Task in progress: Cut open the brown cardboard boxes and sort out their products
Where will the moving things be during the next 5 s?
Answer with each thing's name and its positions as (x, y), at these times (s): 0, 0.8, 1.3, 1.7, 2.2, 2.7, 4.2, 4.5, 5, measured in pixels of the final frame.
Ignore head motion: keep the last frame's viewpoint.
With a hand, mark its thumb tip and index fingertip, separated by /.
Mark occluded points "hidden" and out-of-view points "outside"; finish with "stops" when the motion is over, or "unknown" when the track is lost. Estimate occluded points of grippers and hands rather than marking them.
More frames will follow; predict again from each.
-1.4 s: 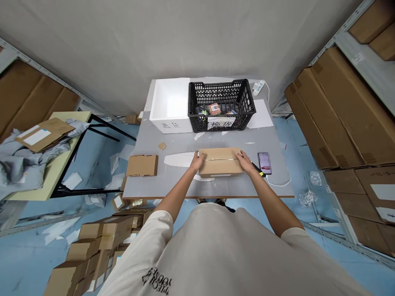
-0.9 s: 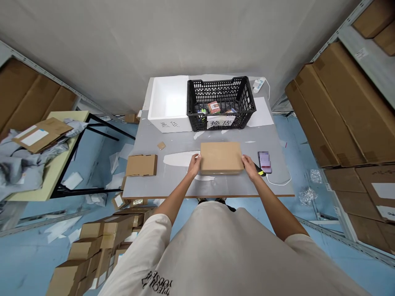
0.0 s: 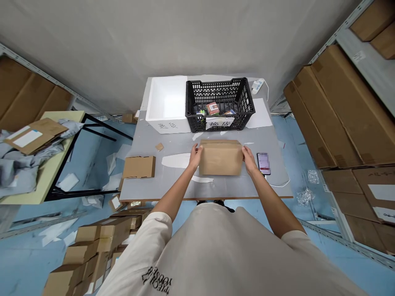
taped brown cardboard box: (221, 158) (224, 157) (207, 155) (198, 155) (224, 154) (220, 151) (215, 156) stops
black and yellow utility knife: (256, 174) (256, 174) (256, 174) (256, 174) (256, 174) (256, 174) (249, 164) stops
left hand: (202, 147)/(198, 144) (207, 162)/(206, 152) (227, 164)/(228, 153) (192, 162)/(192, 152) (210, 160)/(210, 151) (227, 161)/(231, 153) (202, 164)/(198, 156) stops
right hand: (243, 149)/(243, 146) (240, 160)/(243, 155) (231, 155)/(228, 151) (213, 156)/(216, 148) (237, 155)/(238, 147) (244, 150)/(236, 150) (247, 167)/(250, 165) (252, 171)/(254, 167) (252, 169)/(254, 166)

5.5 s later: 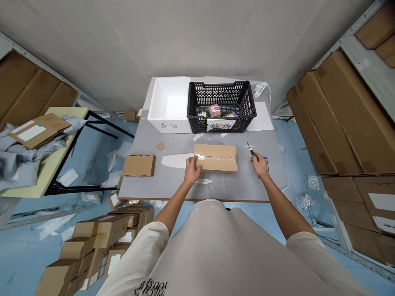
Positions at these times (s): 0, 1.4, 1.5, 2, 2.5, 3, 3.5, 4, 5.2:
black and yellow utility knife: (252, 152) (192, 157) (193, 158) (197, 158) (223, 158) (243, 160) (251, 160) (250, 160) (252, 163)
left hand: (201, 166)/(198, 157) (196, 169)/(200, 162) (196, 169)/(200, 162) (196, 169)/(200, 162) (197, 169)/(201, 162) (199, 169)/(202, 162) (217, 171)/(218, 159) (218, 173)/(220, 159) (221, 160)/(222, 152)
right hand: (253, 156)/(251, 154) (203, 157)/(204, 157) (203, 157)/(205, 158) (208, 157)/(210, 158) (229, 158)/(231, 159) (245, 160)/(245, 161) (254, 160)/(253, 162) (251, 163)/(250, 163) (254, 164)/(250, 163)

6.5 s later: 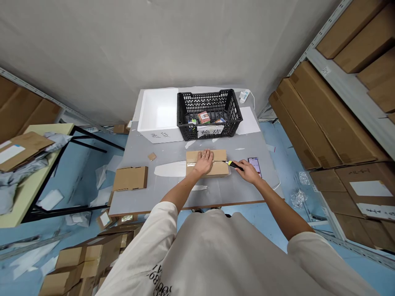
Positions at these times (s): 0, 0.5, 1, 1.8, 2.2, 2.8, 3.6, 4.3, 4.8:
taped brown cardboard box: (207, 163) (208, 162) (207, 165) (199, 161) (198, 161) (194, 166) stops
black and yellow utility knife: (233, 164) (240, 156) (214, 150) (217, 153) (217, 153) (225, 166) (222, 163) (229, 170) (223, 169)
left hand: (213, 161)/(213, 152) (210, 161)/(210, 153) (199, 176)/(201, 167) (210, 167)/(203, 154) (198, 177)/(207, 162) (206, 179)/(208, 166) (206, 182)/(208, 167) (207, 180)/(209, 166) (201, 166)/(204, 156)
right hand: (237, 168)/(233, 161) (241, 161)/(241, 155) (217, 154)/(216, 149) (217, 157)/(218, 155) (217, 156)/(218, 156) (225, 164)/(227, 168) (225, 162)/(223, 163) (230, 170)/(229, 172) (227, 173)/(224, 167)

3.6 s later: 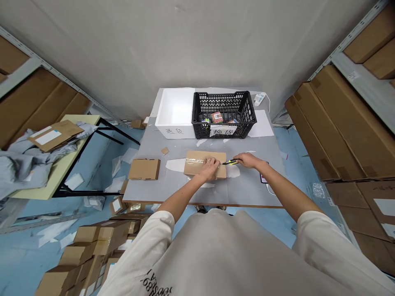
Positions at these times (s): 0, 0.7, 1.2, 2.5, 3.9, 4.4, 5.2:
taped brown cardboard box: (206, 164) (205, 163) (206, 164) (205, 163) (214, 172) (220, 172) (220, 165)
black and yellow utility knife: (233, 162) (239, 170) (234, 168) (233, 168) (239, 159) (245, 166) (245, 156)
left hand: (216, 179)/(219, 165) (217, 177)/(220, 164) (212, 163)/(216, 154) (213, 162)/(216, 155) (199, 170)/(195, 158) (206, 180)/(198, 163) (203, 167)/(200, 158)
right hand: (236, 161)/(234, 163) (240, 169)/(240, 171) (238, 172)/(234, 166) (236, 172)/(233, 165) (238, 162)/(238, 162) (244, 169)/(245, 170) (245, 159)/(244, 158)

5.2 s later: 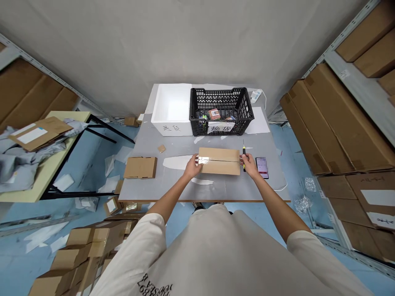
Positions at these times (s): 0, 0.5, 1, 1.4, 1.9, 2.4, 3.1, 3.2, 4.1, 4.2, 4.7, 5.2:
black and yellow utility knife: (244, 152) (219, 156) (209, 155) (208, 155) (230, 155) (251, 158) (251, 158) (251, 158) (254, 162) (254, 164) (248, 164) (256, 155)
left hand: (202, 163)/(199, 155) (203, 170)/(208, 161) (202, 169)/(206, 162) (202, 169)/(206, 162) (203, 168)/(206, 161) (206, 167)/(208, 160) (224, 172)/(225, 159) (224, 172)/(225, 160) (224, 157)/(227, 151) stops
right hand: (243, 155)/(243, 154) (222, 157)/(220, 157) (209, 156)/(210, 158) (209, 156)/(211, 157) (231, 157)/(233, 159) (253, 159)/(254, 161) (255, 161)/(253, 161) (254, 160)/(252, 160) (259, 163)/(255, 164) (256, 165)/(252, 163) (250, 168)/(247, 161) (257, 159)/(257, 154)

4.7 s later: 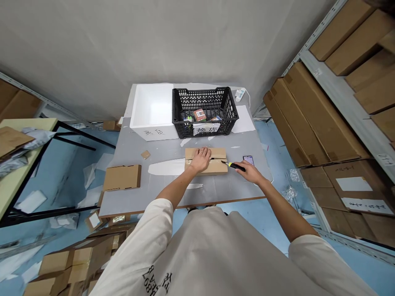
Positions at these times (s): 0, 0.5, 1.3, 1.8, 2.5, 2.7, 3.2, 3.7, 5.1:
black and yellow utility knife: (234, 165) (242, 156) (217, 157) (222, 154) (229, 161) (236, 165) (230, 161) (231, 164) (232, 168)
left hand: (210, 158)/(211, 150) (210, 160)/(211, 151) (191, 166)/(192, 159) (216, 169)/(208, 154) (206, 177)/(212, 164) (205, 176)/(212, 163) (206, 176)/(212, 165) (206, 177)/(212, 165) (207, 161)/(209, 154)
right hand: (237, 169)/(233, 162) (242, 160)/(243, 154) (218, 161)/(218, 159) (222, 159)/(223, 157) (228, 162)/(228, 164) (235, 163)/(234, 165) (233, 161)/(230, 160) (235, 165)/(231, 164) (235, 171)/(231, 166)

